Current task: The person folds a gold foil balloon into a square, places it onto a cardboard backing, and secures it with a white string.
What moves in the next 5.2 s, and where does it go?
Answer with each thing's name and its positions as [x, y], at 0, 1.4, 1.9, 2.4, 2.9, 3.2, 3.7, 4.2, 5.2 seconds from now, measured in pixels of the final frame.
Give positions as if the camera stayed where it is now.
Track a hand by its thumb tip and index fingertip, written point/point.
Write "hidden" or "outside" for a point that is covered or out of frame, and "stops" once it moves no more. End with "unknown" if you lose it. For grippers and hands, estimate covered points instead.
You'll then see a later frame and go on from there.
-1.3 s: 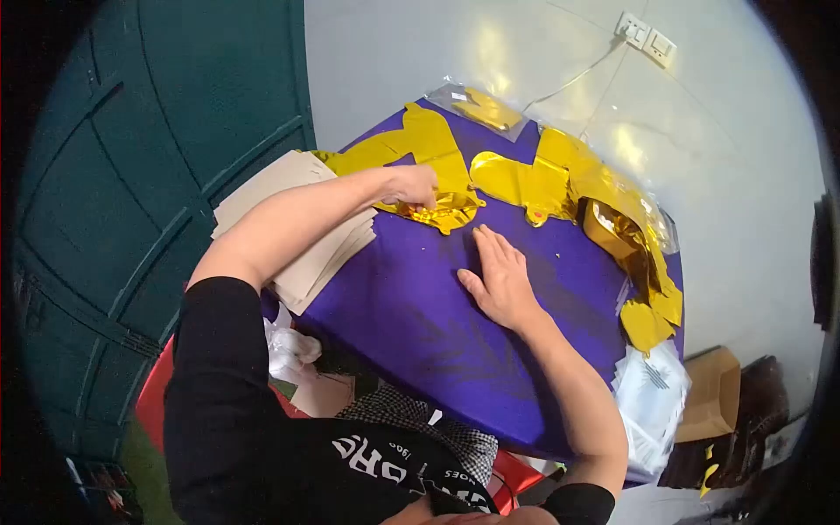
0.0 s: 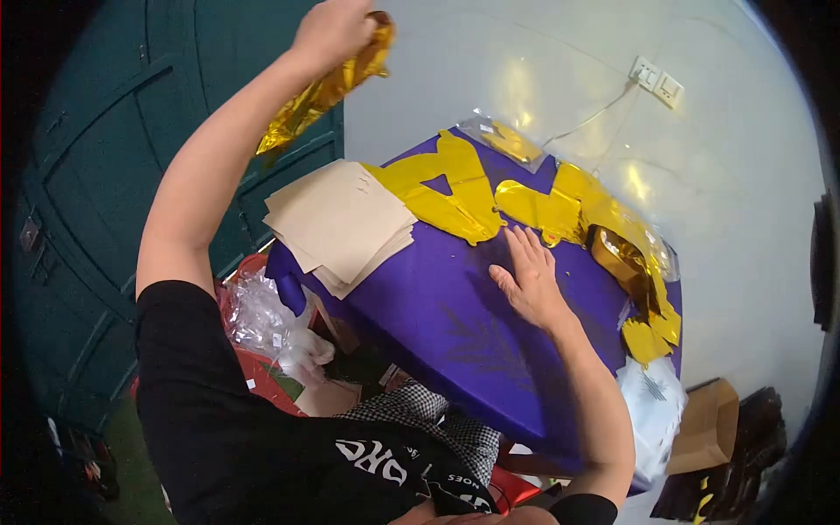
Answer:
gold foil letter A balloon: [328, 89] [562, 334] [519, 336] [514, 325] [510, 335] stops
left hand: [365, 18]/[354, 9] [578, 239]/[558, 240] [520, 265]/[515, 266] [523, 253]/[518, 252] [546, 237]/[545, 227] [552, 242]/[545, 235] [547, 228]/[542, 227] stops
right hand: [493, 270]/[511, 233] [633, 304]/[624, 315] [602, 337]/[606, 336] [548, 327]/[564, 297] [561, 306]/[572, 285] [562, 272]/[565, 263] [566, 244]/[563, 237] [570, 247]/[568, 236] [564, 246]/[560, 238]

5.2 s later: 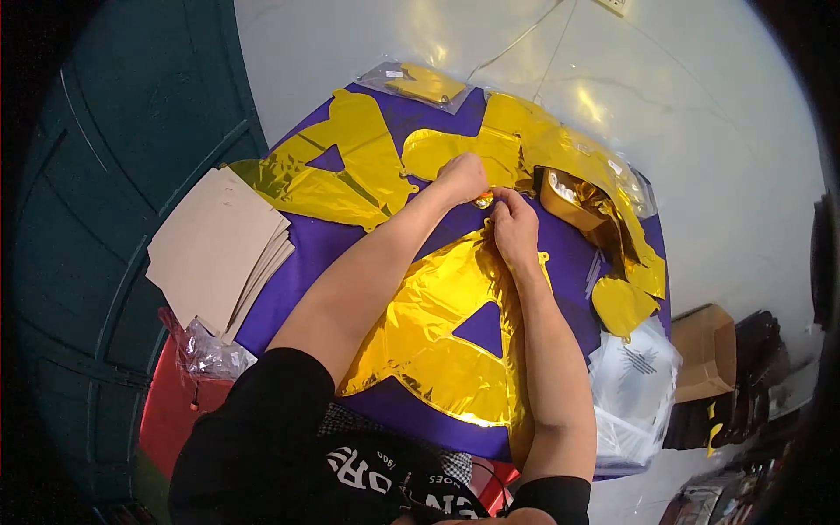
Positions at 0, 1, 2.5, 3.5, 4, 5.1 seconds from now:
left hand: [476, 183]/[472, 185] [481, 161]/[489, 157] [475, 161]/[486, 139] [441, 143]/[441, 144] [423, 134]/[427, 132] [435, 128]/[437, 127]

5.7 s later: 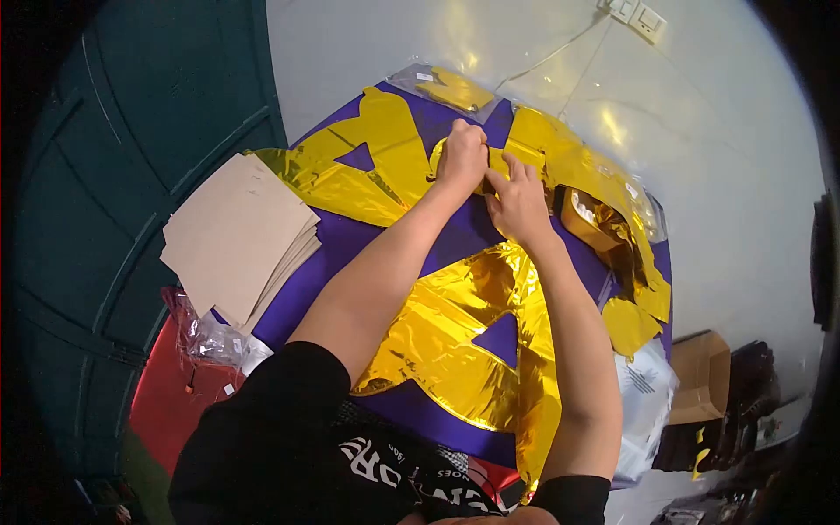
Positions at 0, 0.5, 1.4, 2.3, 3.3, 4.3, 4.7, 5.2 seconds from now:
gold foil letter balloon with red valve: [499, 160] [497, 159] [501, 149] [501, 147] [510, 149] [554, 147] [556, 144] [507, 231]
left hand: [479, 143]/[481, 140] [480, 144]/[485, 135] [479, 139]/[477, 101] [485, 146]/[476, 153] [495, 146]/[481, 150] [519, 208]/[514, 181] [536, 189]/[526, 173] [515, 198]/[511, 186]
right hand: [493, 197]/[490, 171] [497, 182]/[492, 163] [492, 171]/[501, 159] [503, 162]/[504, 162] [523, 163]/[520, 176] [582, 138]/[580, 133] [570, 147]/[569, 143] [523, 281]/[524, 271]

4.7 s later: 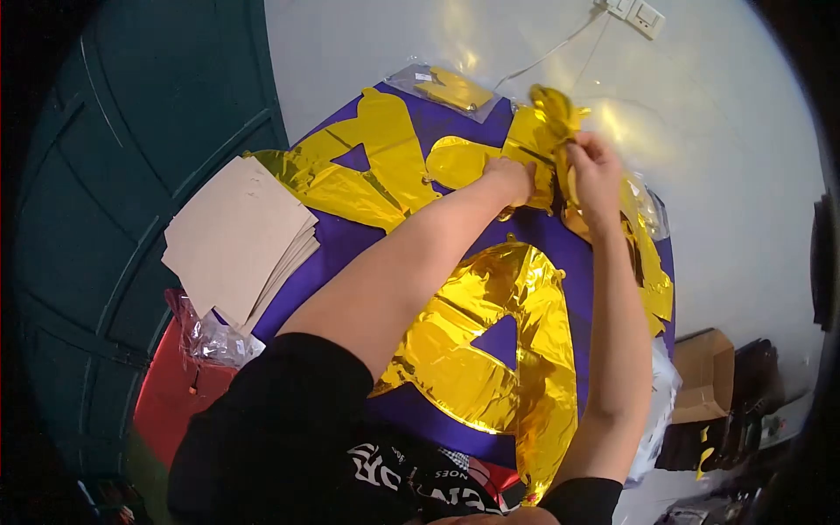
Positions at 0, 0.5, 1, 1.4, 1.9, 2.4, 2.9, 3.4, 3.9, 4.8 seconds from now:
gold foil letter balloon with red valve: [554, 142] [505, 230] [518, 316] [521, 336] [456, 384] [454, 369] [456, 357] [452, 356] [452, 360] [455, 363]
left hand: [535, 187]/[525, 172] [515, 197]/[510, 185] [509, 206]/[510, 191] [440, 455]/[493, 398] [356, 422]/[366, 429] [346, 420]/[349, 421] [347, 406]/[352, 402] [345, 407]/[348, 400] [345, 411]/[345, 405] [347, 415]/[347, 411]
right hand: [568, 144]/[566, 140] [521, 281]/[520, 270] [498, 401]/[503, 393] [468, 432]/[475, 423] [527, 452]/[537, 435] [540, 436]/[556, 413] [548, 428]/[564, 405] stops

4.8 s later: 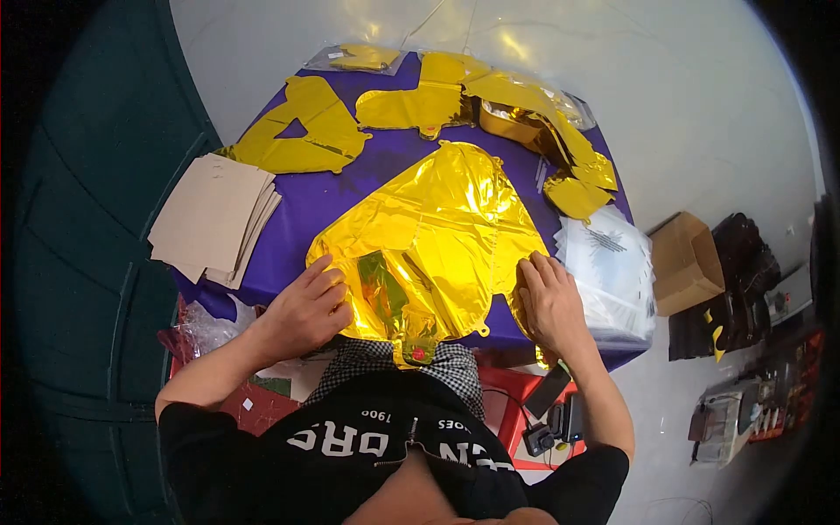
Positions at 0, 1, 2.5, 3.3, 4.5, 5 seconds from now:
curved gold foil letter balloon: hidden [523, 93] [523, 93] [506, 84] [503, 97] [452, 46]
long gold foil letter balloon: [559, 121] [559, 121] [568, 114] [553, 122] [547, 135] [601, 132]
left hand: [337, 320]/[335, 313] [310, 343]/[331, 271] [454, 185]/[450, 177] [430, 172]/[426, 169] [469, 89]/[474, 87] [389, 4]/[395, 3]
right hand: [525, 292]/[528, 264] [525, 291]/[529, 264] [556, 112]/[558, 117] [493, 116]/[497, 113] [542, 111]/[540, 115] [658, 133]/[651, 131]

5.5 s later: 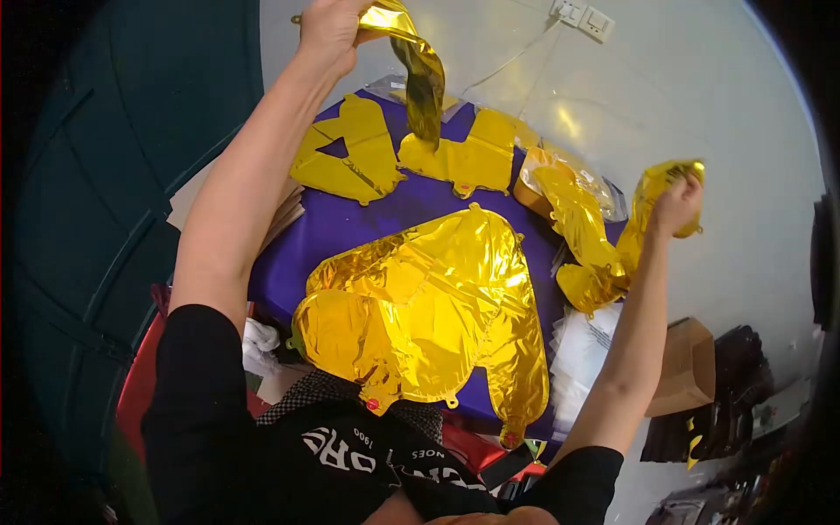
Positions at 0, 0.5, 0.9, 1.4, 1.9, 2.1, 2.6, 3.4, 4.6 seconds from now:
curved gold foil letter balloon: [413, 59] [396, 78] [446, 90] [408, 207] [411, 323] [405, 332] [409, 315] [418, 314] [416, 320]
long gold foil letter balloon: [623, 230] [580, 203] [564, 195] [572, 211] stops
left hand: outside outside outside [366, 283]/[371, 241] [330, 348]/[354, 325] [328, 354]/[353, 336] [335, 345]/[356, 338] [343, 336]/[349, 337] [339, 329]/[345, 332]
right hand: [682, 175]/[684, 174] [546, 176]/[550, 170] [486, 190]/[507, 155] [532, 209]/[542, 178] [499, 290]/[490, 261] [506, 299]/[491, 272] [505, 286]/[493, 255] [574, 362]/[575, 341] [557, 373]/[559, 354]

